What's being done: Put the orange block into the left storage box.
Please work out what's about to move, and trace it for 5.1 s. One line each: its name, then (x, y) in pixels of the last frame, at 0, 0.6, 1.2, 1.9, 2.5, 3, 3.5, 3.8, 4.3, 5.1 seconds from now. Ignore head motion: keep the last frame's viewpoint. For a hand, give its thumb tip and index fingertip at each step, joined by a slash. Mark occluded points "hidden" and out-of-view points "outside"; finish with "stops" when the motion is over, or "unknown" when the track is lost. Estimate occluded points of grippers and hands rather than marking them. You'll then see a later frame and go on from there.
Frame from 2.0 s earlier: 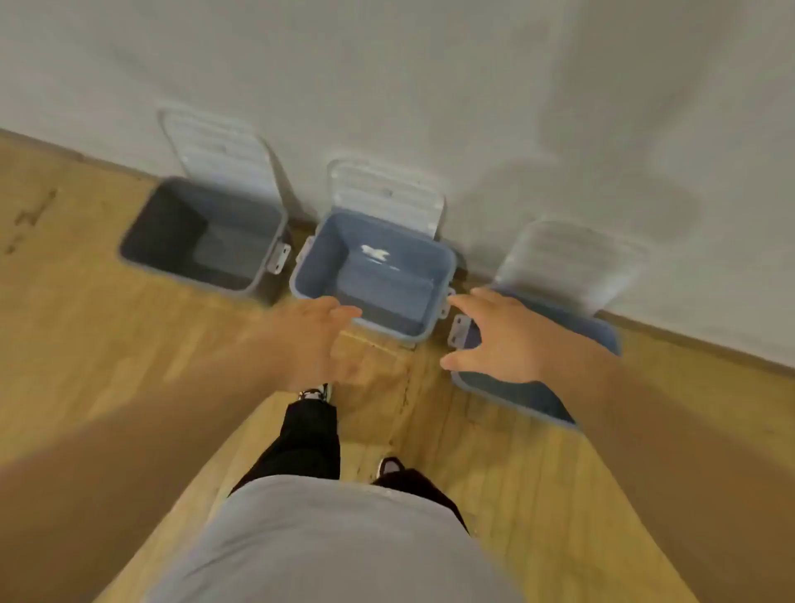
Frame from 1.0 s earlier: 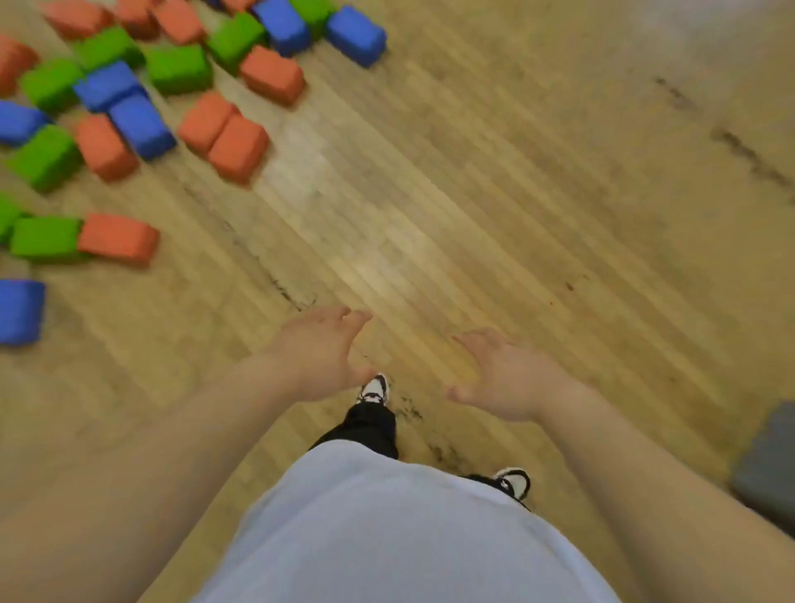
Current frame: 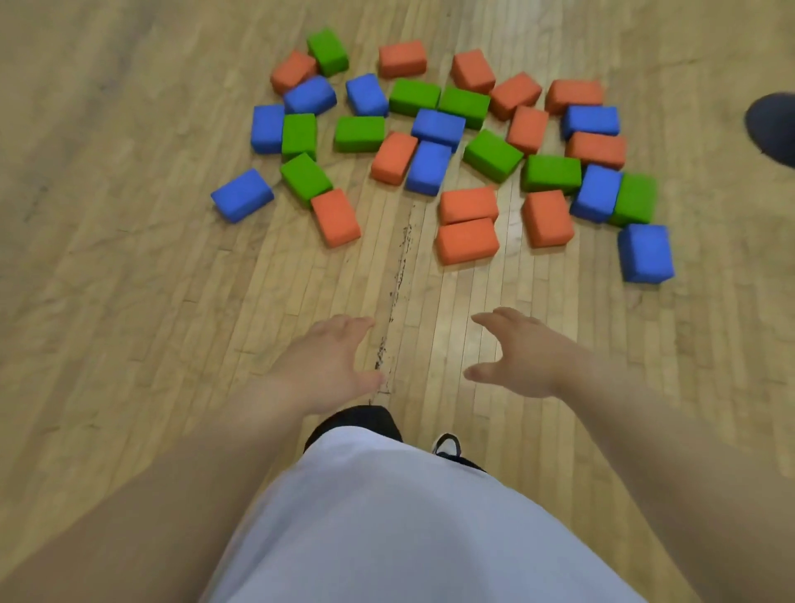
orange foam block: (467, 241) (467, 241) (467, 241) (467, 242) (459, 255) (444, 198) (445, 200) (449, 200) (444, 194) (453, 200)
orange foam block: (468, 205) (468, 205) (468, 205) (468, 205) (468, 205) (472, 208) (473, 226) (476, 227) (472, 217) (485, 220)
left hand: (385, 373)/(372, 314) (403, 193)/(398, 166) (472, 97)/(458, 86) (465, 203)/(452, 201) (459, 204)/(446, 200) (458, 162)/(456, 141) (458, 163)/(457, 142) (463, 162)/(460, 143) (463, 157)/(461, 138) (468, 163)/(471, 146)
right hand: (466, 371)/(475, 311) (475, 191)/(488, 166) (530, 104)/(536, 98) (489, 211)/(490, 202) (480, 218)/(487, 212) (483, 180)/(495, 174) (480, 199)/(496, 194) (479, 197)/(497, 196) (480, 186)/(493, 181) (486, 189)/(488, 171)

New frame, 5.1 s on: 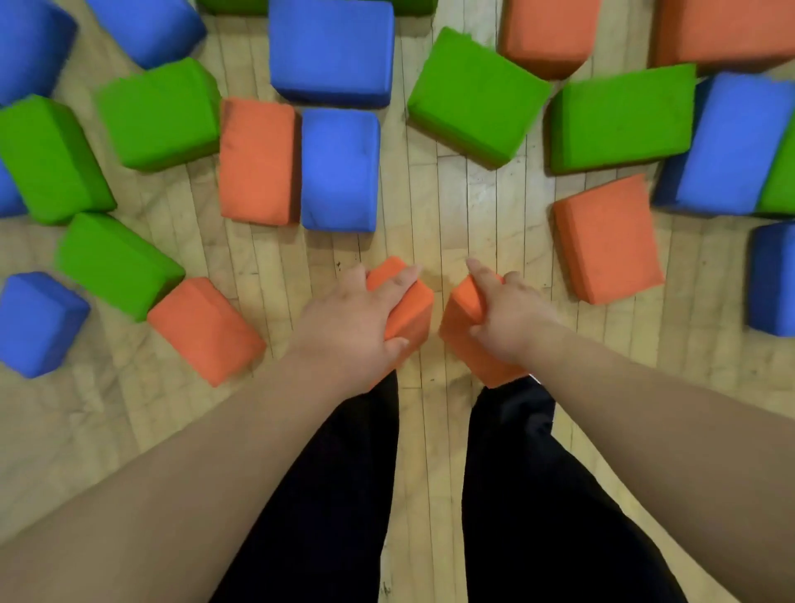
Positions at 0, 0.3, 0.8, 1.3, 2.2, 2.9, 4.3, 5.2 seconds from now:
orange foam block: (400, 308) (301, 397) outside outside outside outside outside outside
orange foam block: (479, 329) (504, 458) outside outside outside outside outside outside
left hand: (411, 332)/(411, 253) (291, 505)/(292, 242) unknown
right hand: (473, 323)/(474, 251) (539, 582)/(626, 344) unknown

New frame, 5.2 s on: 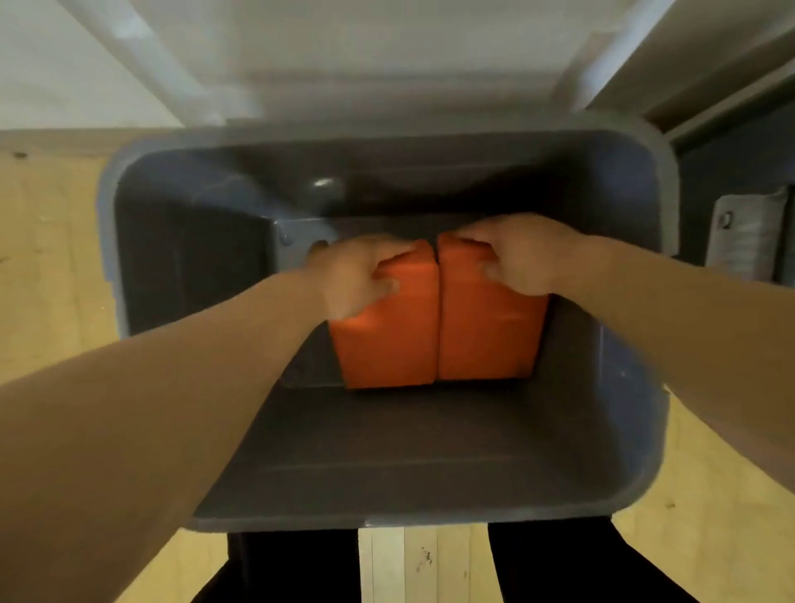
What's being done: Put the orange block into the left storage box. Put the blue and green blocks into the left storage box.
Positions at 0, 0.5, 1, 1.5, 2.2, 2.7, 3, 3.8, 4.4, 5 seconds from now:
orange foam block: (388, 318) (401, 346) (396, 330) (396, 330) hidden hidden hidden hidden hidden hidden
orange foam block: (489, 311) (478, 340) (480, 340) (480, 340) hidden hidden hidden hidden hidden hidden
left hand: (396, 275)/(408, 233) (411, 308)/(403, 263) unknown
right hand: (478, 268)/(455, 218) (452, 327)/(456, 256) unknown

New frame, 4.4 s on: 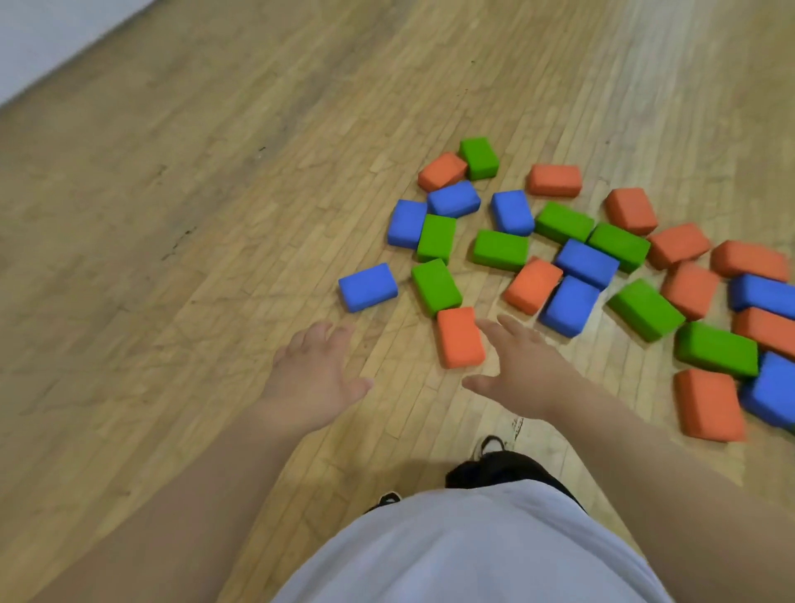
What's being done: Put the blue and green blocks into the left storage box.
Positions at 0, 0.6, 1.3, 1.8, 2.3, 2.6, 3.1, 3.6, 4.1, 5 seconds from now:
blue foam block: (368, 287) (368, 287) (368, 287) (370, 281) (364, 284) (358, 289) (309, 206) (401, 195) (464, 329) outside
green foam block: (436, 286) (436, 286) (436, 286) (416, 279) (418, 287) (407, 284) (367, 181) (458, 163) (483, 247) outside
left hand: (372, 375)/(347, 321) (394, 213)/(365, 186) (365, 191)/(359, 175) (389, 282)/(377, 259) (379, 278)/(378, 261) (369, 273)/(358, 259) (318, 180)/(292, 166) (416, 167)/(375, 144) (470, 294)/(406, 291) unknown
right hand: (463, 381)/(480, 317) (460, 196)/(460, 165) (408, 198)/(411, 182) (415, 279)/(406, 249) (410, 273)/(409, 252) (400, 271)/(397, 253) (363, 171)/(345, 147) (459, 161)/(428, 135) (491, 246)/(431, 247) outside

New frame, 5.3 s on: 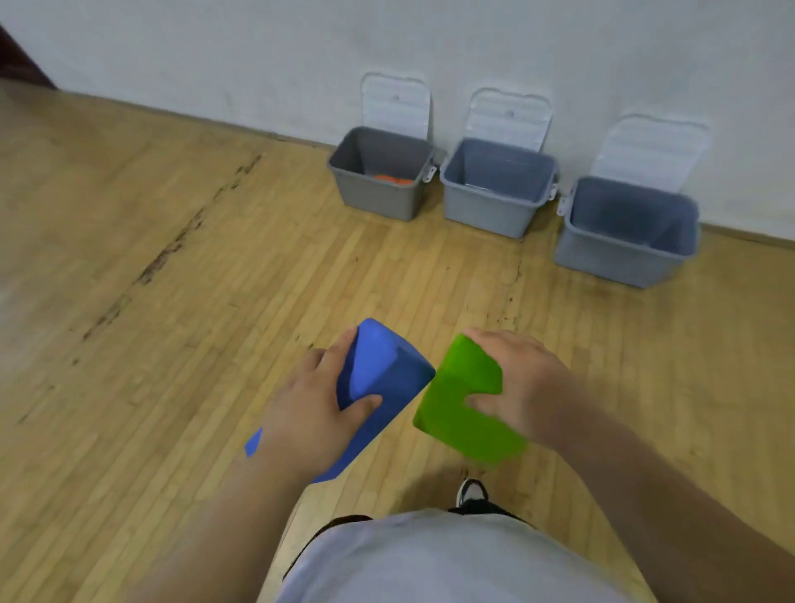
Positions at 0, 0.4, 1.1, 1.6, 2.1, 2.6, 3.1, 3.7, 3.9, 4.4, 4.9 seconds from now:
blue foam block: (354, 395) (362, 265) (269, 120) (310, 46) (312, 25) (320, 85) (326, 116) (369, 130) (388, 138) (405, 160) (396, 157)
green foam block: (470, 400) (448, 294) (356, 166) (380, 96) (377, 86) (366, 129) (360, 167) stops
left hand: (373, 389)/(344, 320) (363, 260)/(331, 210) (273, 123)/(255, 81) (309, 53)/(291, 20) (311, 31)/(300, 8) (323, 91)/(315, 80) (324, 122)/(319, 112) (366, 130)/(362, 124) (384, 145)/(381, 138) (382, 175)/(385, 171) (363, 167)/(366, 164)
right hand: (465, 398)/(467, 322) (441, 273)/(438, 216) (337, 133)/(341, 95) (369, 64)/(367, 37) (366, 53)/(372, 39) (359, 101)/(374, 97) (349, 150)/(361, 153) (378, 139)/(394, 133) (396, 145)/(410, 134) (400, 180)/(408, 173) (383, 173)/(390, 170)

